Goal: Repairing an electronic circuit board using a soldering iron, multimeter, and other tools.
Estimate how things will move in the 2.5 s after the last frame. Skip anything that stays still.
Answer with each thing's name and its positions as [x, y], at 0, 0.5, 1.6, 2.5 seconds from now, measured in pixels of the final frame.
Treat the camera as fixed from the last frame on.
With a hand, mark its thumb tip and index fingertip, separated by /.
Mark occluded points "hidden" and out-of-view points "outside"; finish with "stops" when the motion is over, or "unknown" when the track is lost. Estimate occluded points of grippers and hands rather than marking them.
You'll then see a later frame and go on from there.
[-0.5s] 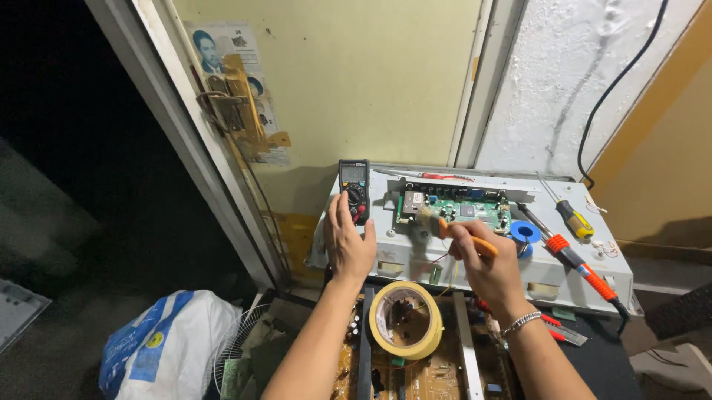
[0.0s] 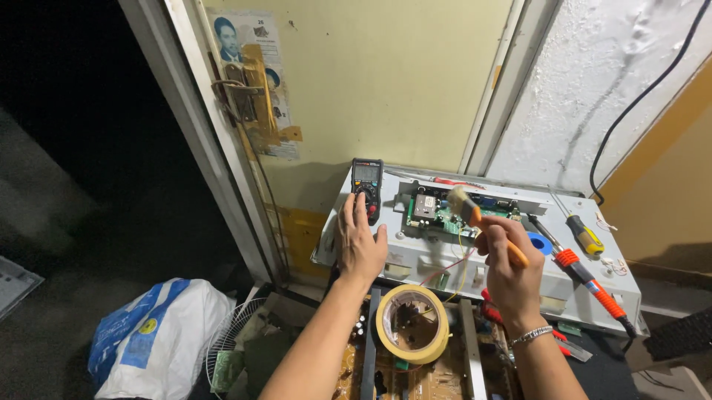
paintbrush with orange handle: [487, 228] [479, 234] [528, 215] [545, 225]
right hand: [493, 227]/[475, 222] [484, 227]/[470, 228] [529, 216]/[523, 205] [557, 216]/[543, 211]

